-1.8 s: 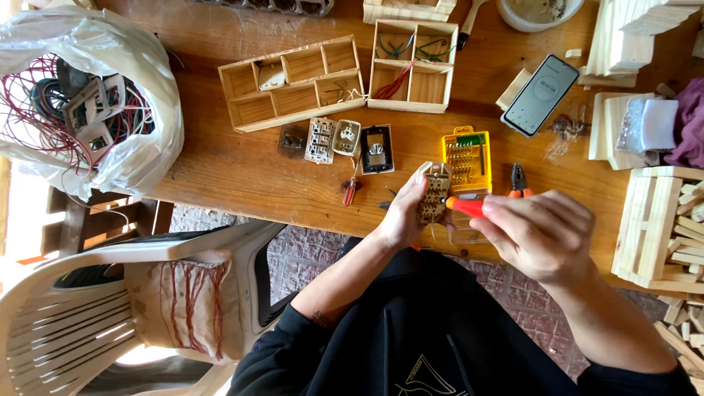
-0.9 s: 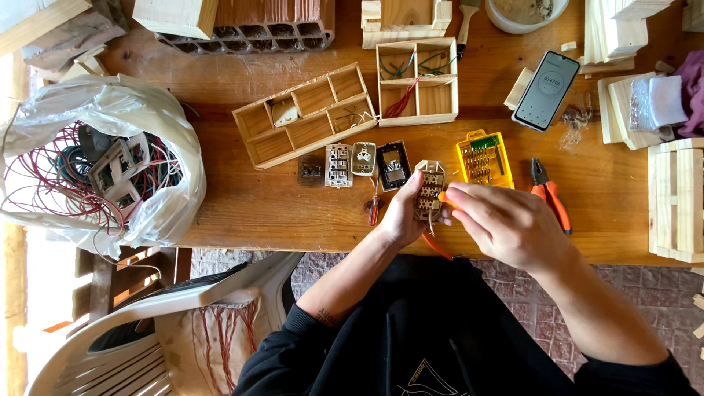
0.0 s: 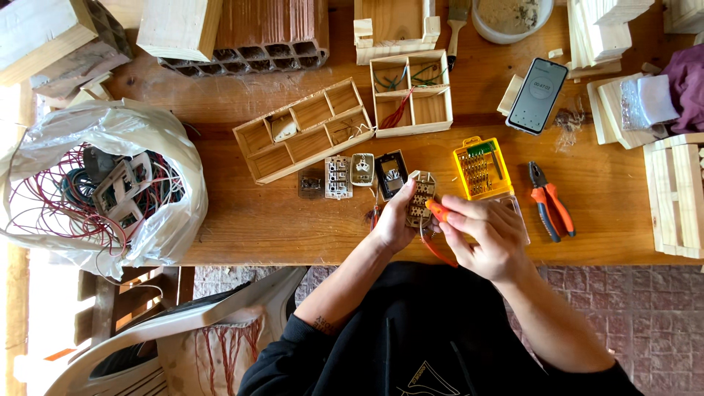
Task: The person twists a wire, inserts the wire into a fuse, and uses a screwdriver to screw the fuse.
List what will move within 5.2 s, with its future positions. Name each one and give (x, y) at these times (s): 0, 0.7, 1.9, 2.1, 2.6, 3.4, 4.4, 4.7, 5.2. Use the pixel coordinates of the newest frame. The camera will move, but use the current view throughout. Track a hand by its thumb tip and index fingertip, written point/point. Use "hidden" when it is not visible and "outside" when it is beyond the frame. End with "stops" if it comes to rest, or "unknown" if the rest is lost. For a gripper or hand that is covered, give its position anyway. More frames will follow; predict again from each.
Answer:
beige fuse terminal block with short white wire: (421, 201) (414, 201) (416, 199) (421, 202) (422, 218) (443, 229) (437, 206) (435, 202) (433, 201)
orange-red screwdriver: (439, 210) (434, 210) (438, 198) (446, 199) (450, 217) (478, 252) (490, 236) (476, 233) (465, 233)
left hand: (414, 181)/(433, 181) (407, 183)/(425, 181) (407, 180)/(434, 197) (410, 179)/(437, 196) (408, 192)/(439, 206) (422, 207)/(461, 222) (421, 185)/(452, 182) (421, 183)/(450, 177) (417, 183)/(444, 176)
right hand: (440, 221)/(444, 216) (448, 220)/(442, 214) (441, 203)/(449, 196) (465, 204)/(455, 195) (459, 222)/(459, 211) (481, 260)/(488, 250) (496, 243)/(510, 227) (474, 240)/(487, 228) (471, 245)/(475, 237)

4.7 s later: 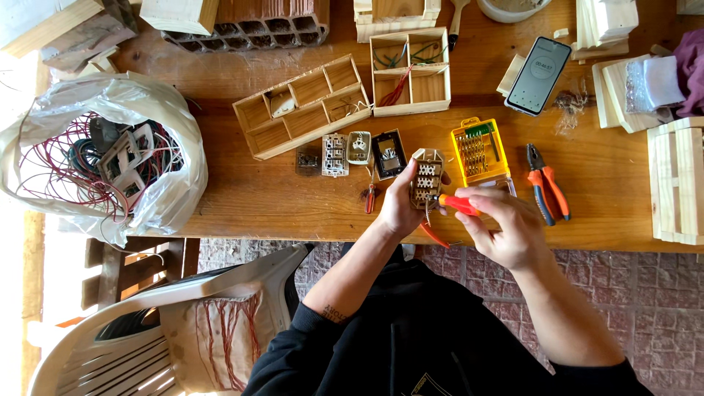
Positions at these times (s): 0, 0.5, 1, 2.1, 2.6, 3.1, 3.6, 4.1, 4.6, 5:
beige fuse terminal block with short white wire: (427, 180) (425, 180) (424, 179) (419, 174) (421, 174) (422, 171) (423, 172) (424, 168) (416, 171) (417, 173)
orange-red screwdriver: (458, 204) (446, 203) (441, 201) (433, 198) (430, 196) (440, 201) (443, 190) (443, 188) (442, 193) (442, 197)
left hand: (413, 161)/(443, 156) (410, 160)/(438, 155) (410, 162)/(434, 154) (402, 153)/(432, 155) (405, 153)/(432, 149) (407, 151)/(434, 144) (408, 150)/(437, 149) (408, 146)/(438, 146) (401, 149)/(431, 148) (402, 153)/(427, 151)
right hand: (456, 211)/(468, 198) (452, 215)/(456, 207) (448, 212)/(452, 210) (438, 209)/(442, 203) (437, 207)/(432, 208) (437, 212)/(452, 200) (447, 195)/(460, 183) (449, 201)/(453, 191) (452, 201)/(458, 193) (433, 199)/(465, 197)

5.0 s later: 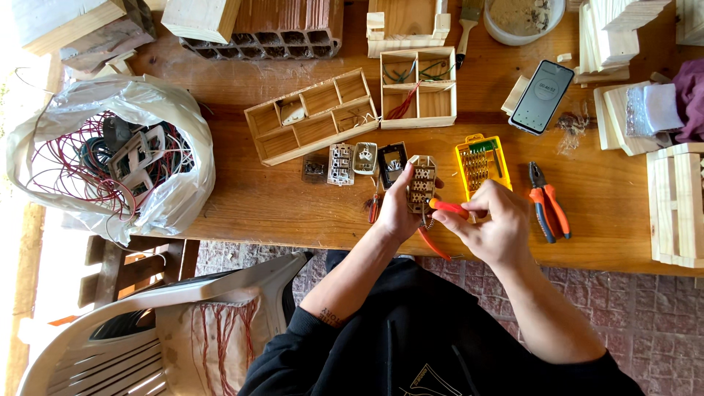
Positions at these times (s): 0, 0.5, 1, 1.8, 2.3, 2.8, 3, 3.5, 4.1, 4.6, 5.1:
beige fuse terminal block with short white wire: (422, 185) (427, 184) (427, 189) (414, 194) (410, 230) (405, 230) (403, 230) (416, 222) (419, 256) (423, 232) (418, 221)
orange-red screwdriver: (448, 207) (456, 208) (446, 205) (491, 205) (501, 211) (500, 218) (502, 223) (507, 224) (510, 229) (502, 232) (502, 236)
left hand: (408, 165)/(433, 163) (412, 158)/(447, 173) (412, 167)/(442, 175) (399, 181)/(419, 164) (383, 218)/(424, 191) (367, 230)/(418, 199) (360, 231)/(413, 201) (402, 229)/(422, 182) (399, 274)/(431, 241) (406, 236)/(430, 194) (408, 211)/(427, 192)
right hand: (440, 209)/(471, 208) (437, 222)/(445, 208) (426, 211)/(441, 197) (501, 218)/(514, 202) (511, 216)/(524, 203) (509, 218)/(525, 208) (509, 222)/(527, 213) (518, 223)/(535, 213) (522, 229)/(534, 219) (514, 232)/(526, 222) (517, 253)/(536, 231)

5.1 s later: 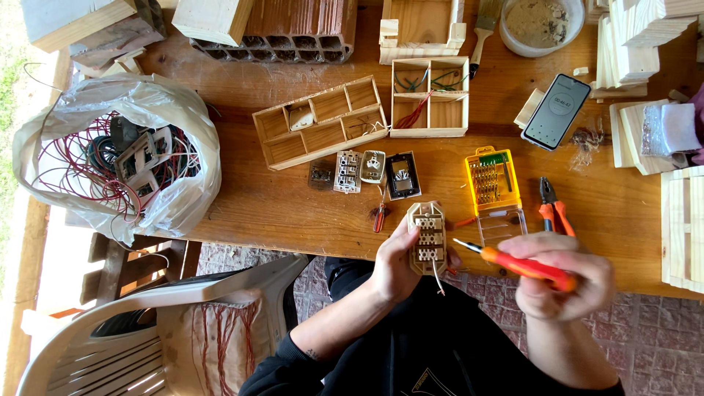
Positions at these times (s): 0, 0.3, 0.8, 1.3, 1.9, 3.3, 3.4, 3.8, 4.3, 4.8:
beige fuse terminal block with short white wire: (428, 239) (433, 244) (435, 240) (435, 232) (433, 211) (433, 209) stops
orange-red screwdriver: (517, 264) (480, 249) (470, 239) (456, 216) (458, 202) (447, 201) (449, 203) (449, 197) stops
left hand: (418, 230)/(438, 209) (426, 236)/(446, 221) (427, 236)/(444, 208) (428, 226)/(441, 203) (425, 207)/(439, 183) (424, 203)/(436, 177) (422, 199)/(434, 175) stops
right hand: (532, 284)/(553, 261) (481, 264)/(503, 243) (469, 251)/(479, 227) (468, 224)/(470, 214) (466, 209)/(475, 201) (459, 213)/(451, 201) (448, 214)/(460, 202) (458, 204)/(458, 196) (450, 209)/(459, 194) (448, 202)/(470, 203)

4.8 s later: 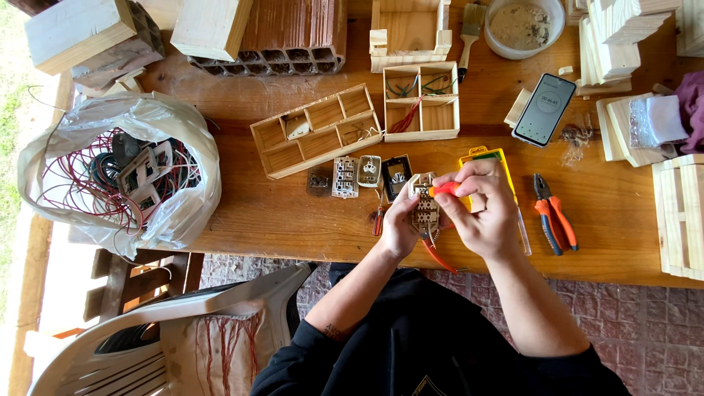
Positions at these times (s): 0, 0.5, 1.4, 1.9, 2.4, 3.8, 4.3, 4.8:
right hand: (442, 195)/(462, 196) (448, 194)/(443, 190) (443, 192)/(439, 183) (437, 196)/(449, 183) (438, 202)/(438, 191) (456, 196)/(459, 189) (450, 200)/(455, 190) (446, 203)/(440, 199)

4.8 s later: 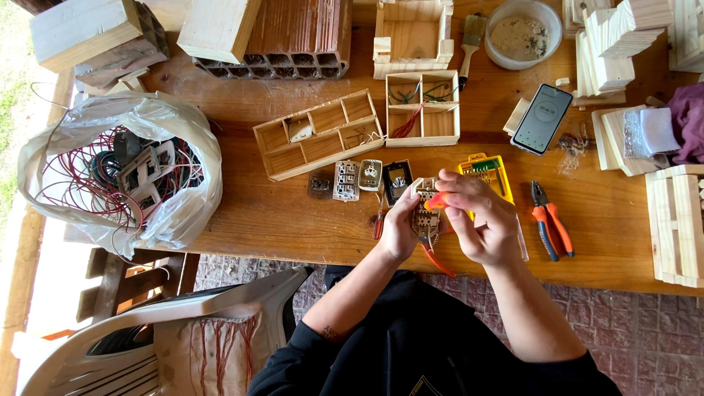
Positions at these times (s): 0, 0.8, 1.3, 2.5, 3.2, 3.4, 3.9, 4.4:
orange-red screwdriver: (438, 201) (437, 202) (429, 208) (432, 189) (438, 194) (434, 190) (439, 187) (433, 189)
left hand: (414, 196)/(425, 177) (412, 194)/(424, 172) (411, 197)/(420, 176) (409, 188)/(421, 166) (409, 185)/(419, 163) (408, 186)/(416, 163) (407, 187)/(416, 167) (410, 189)/(421, 169)
right hand: (449, 206)/(443, 201) (438, 210)/(445, 204) (434, 216)/(432, 206) (437, 193)/(447, 187) (431, 200)/(451, 194) (438, 195)/(440, 190) (436, 192)/(452, 184) (420, 205)/(435, 180)

